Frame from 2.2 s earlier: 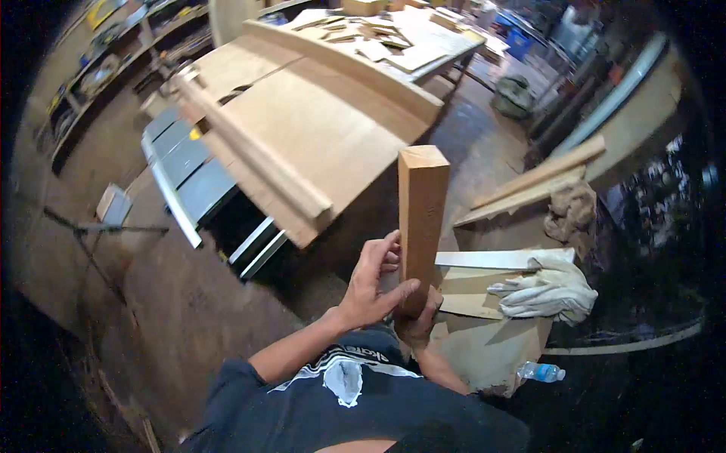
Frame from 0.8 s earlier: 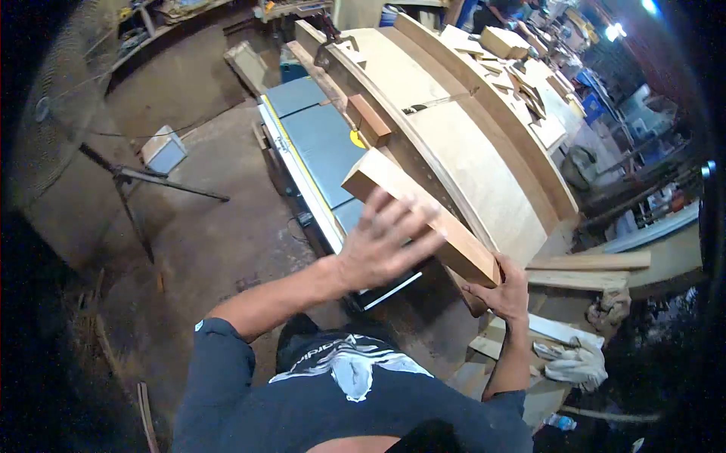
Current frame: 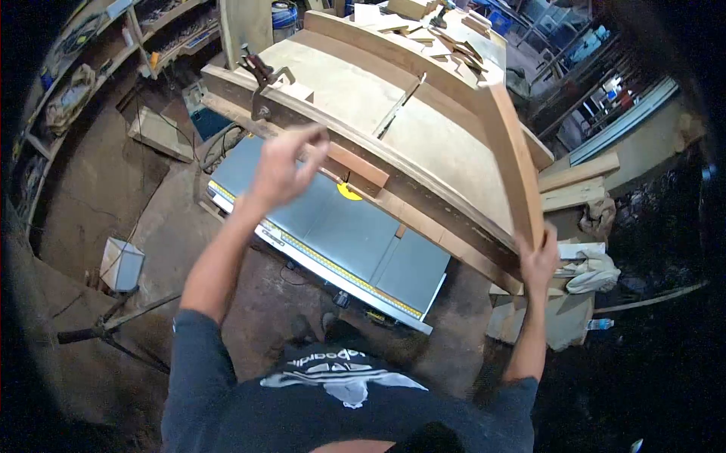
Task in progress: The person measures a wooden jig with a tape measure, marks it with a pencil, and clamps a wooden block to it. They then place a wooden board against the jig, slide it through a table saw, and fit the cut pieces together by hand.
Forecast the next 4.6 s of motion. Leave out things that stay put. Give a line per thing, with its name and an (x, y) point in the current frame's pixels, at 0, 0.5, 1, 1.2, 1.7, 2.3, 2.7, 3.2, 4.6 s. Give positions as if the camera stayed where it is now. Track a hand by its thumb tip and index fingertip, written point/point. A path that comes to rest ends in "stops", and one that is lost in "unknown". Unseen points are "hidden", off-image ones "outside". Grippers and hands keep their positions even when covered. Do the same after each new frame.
long square wooden board: (516, 159) (477, 184) (409, 246) (353, 232) (305, 211) (308, 212) stops
plywood crosscut sled jig: (386, 138) (384, 132) (347, 188) (328, 180) stops
left hand: (325, 151)/(324, 130) (342, 127)/(331, 122) (269, 203)/(268, 190) (245, 213)/(244, 199) (214, 228)/(208, 218) (239, 263)/(240, 262) (299, 260)/(298, 257) (282, 258)/(280, 253) (289, 263)/(290, 254)
right hand: (518, 237)/(540, 226) (491, 211)/(505, 198) (442, 291)/(453, 272) (401, 272)/(410, 253) (360, 239)/(358, 232) (368, 285)/(377, 244) (360, 291)/(377, 255) (359, 287)/(375, 254) (365, 291)/(379, 257)

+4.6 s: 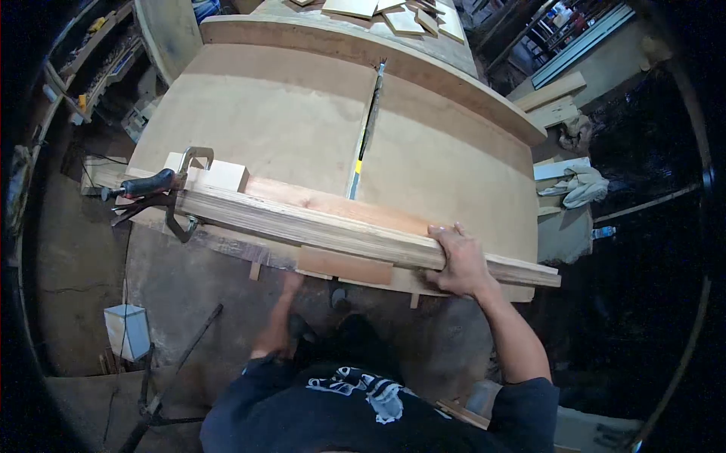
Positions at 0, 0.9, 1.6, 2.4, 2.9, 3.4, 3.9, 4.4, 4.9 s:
left hand: (309, 263)/(305, 252) (300, 260)/(293, 248) (266, 230)/(265, 226) (312, 261)/(307, 258) (323, 264)/(321, 256) (302, 277)/(297, 267) (255, 237)/(251, 233) (251, 230)/(260, 217) (253, 233)/(261, 221)

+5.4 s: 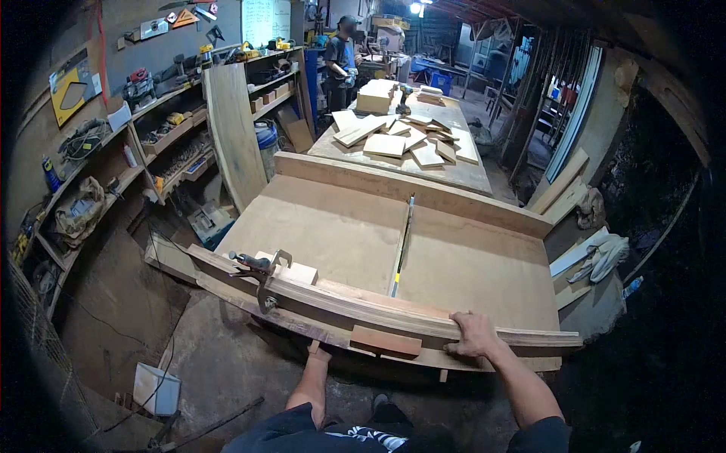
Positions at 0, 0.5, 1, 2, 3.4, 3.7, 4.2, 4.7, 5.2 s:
long square wooden board: (387, 300) (387, 301) (388, 301) (389, 302) (392, 301) (392, 303) (393, 281) (401, 245) (405, 225)
plywood crosscut sled jig: (392, 266) (392, 266) (392, 266) (392, 266) (392, 266) (392, 266) (399, 260) (405, 233) (409, 216)
left hand: (312, 335)/(319, 327) (315, 333)/(322, 327) (320, 335)/(327, 331) (314, 335)/(326, 330) (306, 338)/(311, 338) (286, 330)/(284, 311) (319, 283)/(331, 261) (328, 248)/(345, 225) (339, 229)/(352, 208)
right hand: (448, 348)/(453, 317) (451, 347)/(454, 319) (452, 348)/(454, 317) (453, 347)/(456, 319) (453, 347)/(455, 320) (452, 346)/(455, 318) (455, 321)/(455, 294) (457, 277)/(457, 254) (457, 252)/(456, 233)

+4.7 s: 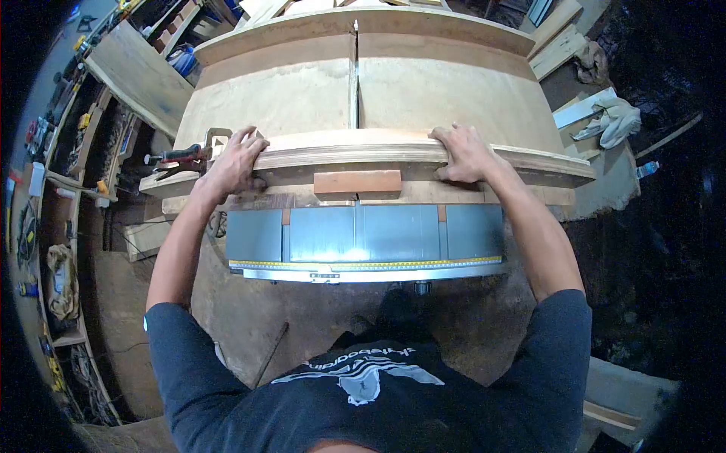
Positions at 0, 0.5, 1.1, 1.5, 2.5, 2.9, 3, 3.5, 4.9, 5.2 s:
long square wooden board: (354, 136) (354, 105) (392, 179) (402, 237) (428, 238) (360, 241) (378, 241) (390, 246) (315, 241) (311, 217)
plywood crosscut sled jig: (361, 111) (362, 83) (363, 147) (355, 219) (380, 200) (380, 200) (380, 200) (380, 200) (359, 202) (353, 189)
short rectangular wooden block: hidden hidden (305, 181) (304, 258) (298, 250) (499, 211) (508, 209) (505, 232) stops
left hand: (256, 181)/(265, 143) (263, 148)/(269, 112) (253, 217)/(256, 187) (256, 283)/(233, 241) (274, 272)/(262, 236) (480, 238)/(465, 199) (497, 230)/(485, 201) (422, 282)/(402, 253) (276, 288)/(282, 246) (271, 263)/(278, 225)
right hand: (441, 172)/(435, 136) (436, 132)/(428, 103) (447, 224)/(442, 188) (444, 285)/(446, 248) (484, 273)/(483, 225) (476, 286)/(473, 236) (506, 271)/(510, 239) (485, 262)/(487, 236) (486, 280)/(489, 242) (476, 260)/(481, 226)

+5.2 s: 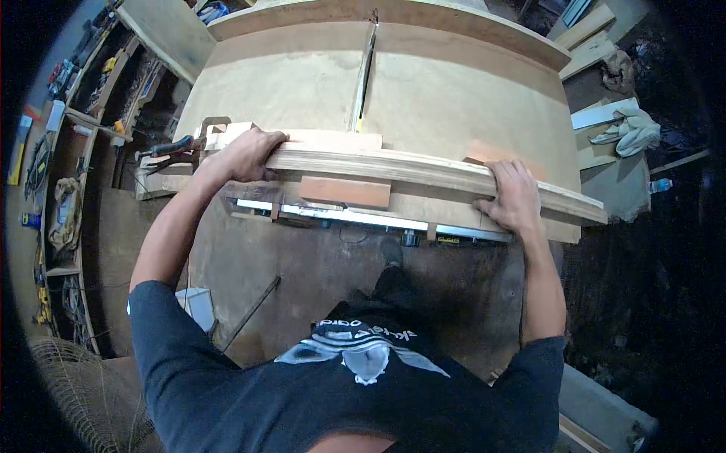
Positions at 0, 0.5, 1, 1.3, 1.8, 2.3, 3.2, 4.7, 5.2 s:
long square wooden board: (320, 139) (322, 115) (321, 101) (321, 113) (328, 126) (328, 126) (325, 125) (321, 123) (463, 108)
plywood crosscut sled jig: (366, 113) (369, 92) (371, 71) (371, 80) (384, 107) (379, 115) stops
short rectangular wooden block: (505, 160) (505, 160) (505, 160) (505, 160) (505, 160) (505, 160) (532, 149) (534, 166) (534, 166)
small wooden offcut cube: hidden hidden hidden (397, 126) (397, 126) (397, 126) (397, 126) (491, 127) (572, 138)
left hand: (271, 173)/(285, 137) (277, 147)/(291, 119) (279, 135)/(290, 114) (278, 145)/(289, 119) (230, 265)/(236, 259) (298, 233)/(308, 237) (296, 111)/(286, 103) (311, 112)/(286, 104) (457, 121)/(454, 90)
right hand: (484, 203)/(491, 165) (478, 182)/(486, 150) (476, 171)/(488, 140) (492, 185)/(502, 154) (530, 204)/(537, 168) (527, 190)/(530, 153) (498, 145)/(495, 137) (489, 140)/(490, 119) (528, 133)/(517, 115)

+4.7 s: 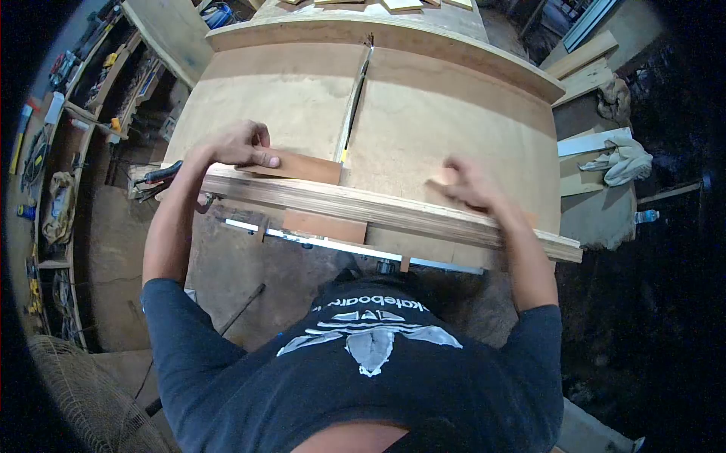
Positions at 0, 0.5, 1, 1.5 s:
long square wooden board: (290, 166) (415, 165) (428, 178) (423, 178)
short rectangular wooden block: (493, 210) (493, 210) (493, 209) (510, 215)
small wooden offcut cube: (449, 176) (536, 185) stops
left hand: (275, 168)/(257, 153) (394, 193)/(390, 168) (424, 198)/(416, 179) (417, 198)/(407, 179)
right hand: (445, 188)/(451, 166) (479, 190)/(475, 167) (499, 214)/(495, 199) (519, 223)/(511, 209)

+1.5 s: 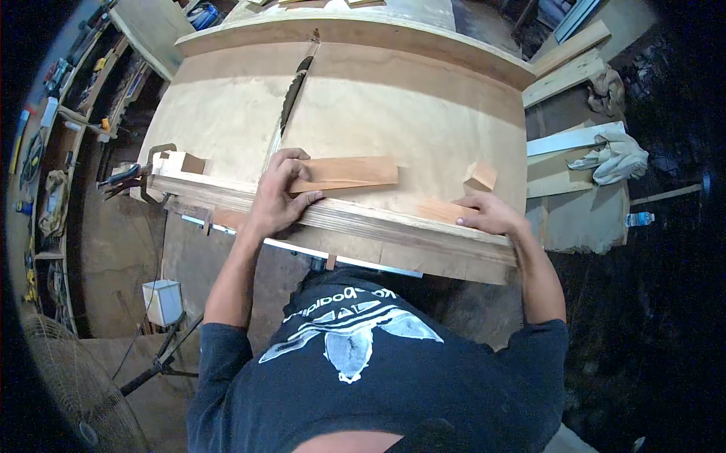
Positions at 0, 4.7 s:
long square wooden board: (344, 173) (380, 185)
short rectangular wooden block: (458, 214) (481, 222)
right hand: (462, 224)/(456, 207) (402, 204)/(400, 172)

